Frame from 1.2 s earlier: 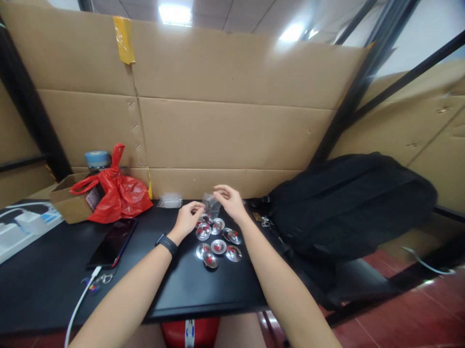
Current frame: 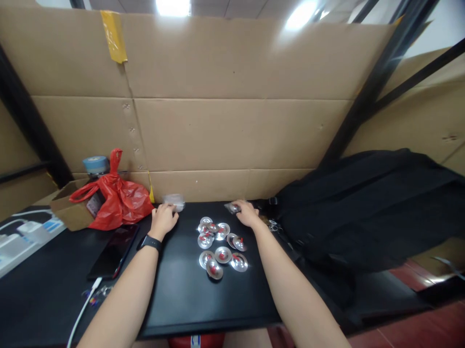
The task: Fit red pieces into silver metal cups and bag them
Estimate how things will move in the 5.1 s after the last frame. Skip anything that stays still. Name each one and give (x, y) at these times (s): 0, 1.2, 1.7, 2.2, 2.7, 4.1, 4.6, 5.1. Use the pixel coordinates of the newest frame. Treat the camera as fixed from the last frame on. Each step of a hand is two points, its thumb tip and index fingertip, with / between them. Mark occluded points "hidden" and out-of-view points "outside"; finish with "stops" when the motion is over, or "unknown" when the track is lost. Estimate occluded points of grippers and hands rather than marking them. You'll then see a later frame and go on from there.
small clear plastic bag: (232, 207) (213, 203) (216, 202) (182, 206) (173, 209) (180, 214) (180, 214) hidden
small clear plastic bag: hidden hidden hidden hidden (236, 206) (233, 206) (227, 202) (219, 206)
left hand: (176, 213)/(178, 209) (200, 215)/(203, 208) (203, 217)/(211, 209) (183, 215)/(189, 216) (171, 215)/(178, 215) unknown
right hand: (241, 214)/(232, 205) (221, 195)/(220, 201) (225, 191)/(222, 197) (226, 205)/(225, 202) (238, 212)/(237, 205) (236, 206)/(232, 206) (235, 195)/(232, 197) (224, 199)/(222, 203)

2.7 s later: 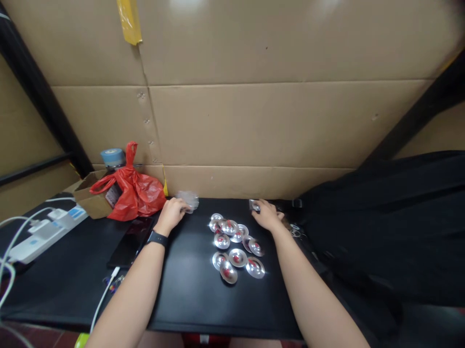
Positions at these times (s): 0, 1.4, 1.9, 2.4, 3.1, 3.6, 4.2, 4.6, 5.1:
small clear plastic bag: (254, 206) (251, 207) (246, 204) (239, 212) (214, 211) (184, 199) stops
silver metal cup: hidden hidden hidden hidden hidden (198, 225) (194, 223) (206, 211) (211, 213)
small red piece: hidden hidden hidden hidden hidden (198, 226) (195, 223) (206, 210) (208, 214)
right hand: (255, 211)/(253, 203) (253, 205)/(248, 204) (255, 195)/(250, 196) (244, 200)/(240, 204) (223, 208)/(221, 207) (223, 217)/(219, 217) (200, 226)/(193, 223) (209, 220)/(204, 209) (207, 225)/(204, 207)

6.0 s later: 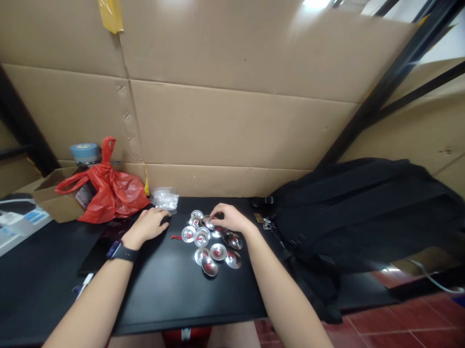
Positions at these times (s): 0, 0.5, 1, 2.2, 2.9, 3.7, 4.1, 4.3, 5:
silver metal cup: (217, 211) (231, 212) (231, 212) hidden hidden hidden hidden hidden hidden
silver metal cup: (210, 222) (196, 217) (195, 214) (231, 211) (231, 212) (231, 214) hidden hidden hidden
silver metal cup: (189, 234) (189, 234) (189, 234) (189, 234) (189, 234) (200, 217) (228, 207) (230, 212) (231, 214)
silver metal cup: (201, 239) (201, 239) (201, 239) (201, 239) (201, 239) (201, 239) (201, 239) (201, 239) (203, 223)
small red piece: hidden (195, 217) (193, 215) (179, 236) (177, 236) (175, 237) hidden hidden hidden
small red piece: (189, 235) (189, 235) (189, 235) (189, 235) (189, 235) (191, 221) (175, 235) (175, 236) hidden
small red piece: hidden hidden hidden (200, 240) (200, 240) (200, 240) (200, 240) (200, 240) (201, 224)
left hand: (167, 222)/(170, 217) (191, 217)/(193, 214) (194, 218)/(194, 216) (177, 236)/(177, 237) (187, 232)/(186, 236) (188, 221)/(186, 224) (174, 234)/(170, 235) (173, 232)/(173, 231) (198, 226)/(199, 225)
right hand: (213, 220)/(211, 217) (200, 212)/(203, 213) (195, 213)/(198, 214) (228, 214)/(227, 211) (217, 213)/(215, 208) (191, 232)/(192, 214) (223, 213)/(226, 207) (227, 216)/(228, 210) (200, 236)/(195, 221)

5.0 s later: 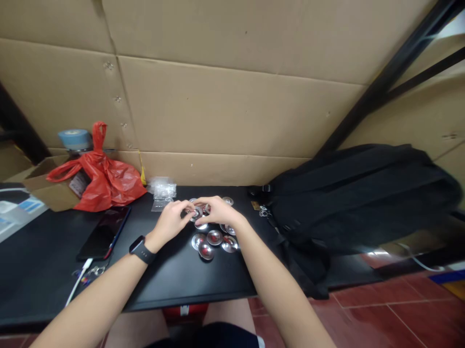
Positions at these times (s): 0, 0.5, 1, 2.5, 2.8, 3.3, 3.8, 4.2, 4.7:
silver metal cup: (199, 211) (194, 206) (195, 211) (227, 202) (227, 202) (227, 202) (227, 202) (227, 202) hidden
silver metal cup: (201, 224) (201, 224) (201, 224) (198, 222) (194, 206) (193, 205) (190, 205) (192, 207) (228, 199)
small red piece: (198, 212) (191, 207) (190, 213) (174, 224) hidden hidden hidden hidden hidden
small red piece: hidden (201, 223) (201, 223) (199, 222) (193, 205) (191, 206) (187, 208) (185, 210) (175, 221)
left hand: (195, 214)/(195, 213) (189, 204)/(191, 204) (188, 213)/(187, 216) (180, 219)/(177, 221) (189, 209)/(188, 208) (191, 209)/(194, 207) (185, 210)/(185, 210) (181, 212)/(184, 210) (174, 221)/(175, 221)
right hand: (197, 223)/(191, 209) (191, 209)/(190, 210) (191, 217)/(191, 218) (200, 225)/(198, 224) (194, 204)/(194, 204) (190, 210)/(187, 199) (187, 216)/(183, 201) (189, 214)/(187, 202) (227, 202)/(226, 195)

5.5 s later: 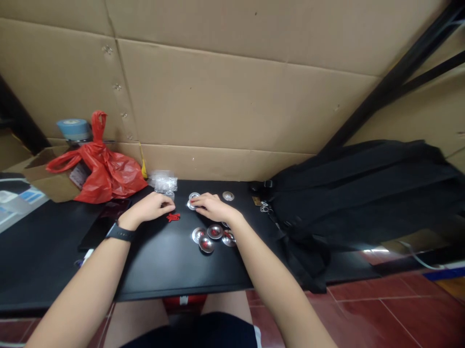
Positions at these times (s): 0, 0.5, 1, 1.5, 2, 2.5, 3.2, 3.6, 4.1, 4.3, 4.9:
silver metal cup: (192, 204) (194, 198) (194, 198) (228, 195) (228, 196) (226, 197) hidden hidden hidden hidden hidden
silver metal cup: (211, 203) (211, 203) (211, 203) (211, 203) (211, 203) (192, 198) (208, 187) (228, 195) stops
silver metal cup: hidden hidden hidden (205, 202) (205, 202) (205, 202) (205, 202) (205, 202) (205, 201) (205, 202) (191, 200)
small red piece: (193, 203) (189, 198) (188, 203) (176, 214) (175, 216) hidden hidden hidden hidden hidden hidden
small red piece: hidden hidden hidden (212, 204) (211, 204) (190, 200) (188, 202) (175, 216) hidden hidden hidden
small red piece: hidden hidden hidden hidden hidden hidden hidden (205, 204) (199, 202) (196, 201) (185, 197)
left hand: (176, 208)/(174, 213) (187, 200)/(187, 200) (185, 205)/(183, 207) (173, 216)/(173, 215) (178, 209)/(177, 212) (193, 205)/(194, 201) (186, 204)/(184, 205) (170, 213)/(171, 215) (174, 206)/(173, 213) (175, 204)/(175, 210) (182, 201)/(183, 202)
right hand: (196, 210)/(189, 209) (188, 208)/(185, 195) (191, 209)/(188, 189) (226, 198)/(230, 192) (214, 206)/(215, 201) (192, 203)/(203, 203) (202, 197)/(206, 185) (225, 199)/(225, 194) (206, 204)/(202, 203) (205, 202)/(198, 203) (183, 212)/(182, 195)

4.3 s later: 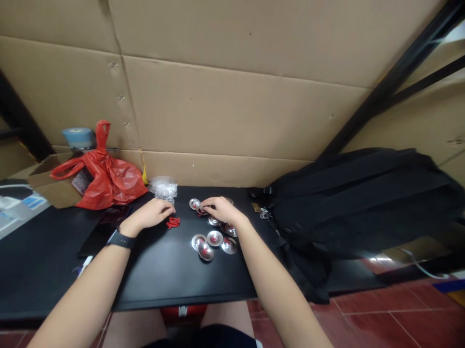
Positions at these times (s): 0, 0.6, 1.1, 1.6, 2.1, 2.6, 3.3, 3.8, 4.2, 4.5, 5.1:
silver metal cup: (205, 208) (191, 206) (211, 195) (227, 202) (227, 202) (227, 202) hidden hidden hidden hidden hidden
silver metal cup: hidden hidden (203, 211) (203, 211) (200, 210) (193, 206) (221, 197) (222, 199) (223, 201) stops
small red piece: (196, 207) (185, 203) (177, 211) (174, 221) hidden hidden hidden hidden hidden hidden hidden
small red piece: hidden hidden (200, 212) (200, 212) (196, 217) (194, 213) (178, 218) (175, 223) hidden hidden hidden
left hand: (175, 210)/(175, 215) (181, 207)/(182, 208) (170, 214)/(171, 216) (171, 216)/(170, 220) (179, 209)/(181, 210) (193, 216)/(194, 213) (173, 214)/(173, 217) (172, 218)/(171, 221) (171, 216)/(172, 219) (171, 214)/(178, 218) (172, 207)/(180, 208)
right hand: (205, 208)/(198, 208) (183, 217)/(182, 201) (209, 203)/(204, 191) (223, 204)/(223, 199) (196, 212)/(192, 213) (195, 211)/(193, 215) (225, 193)/(220, 195) unknown

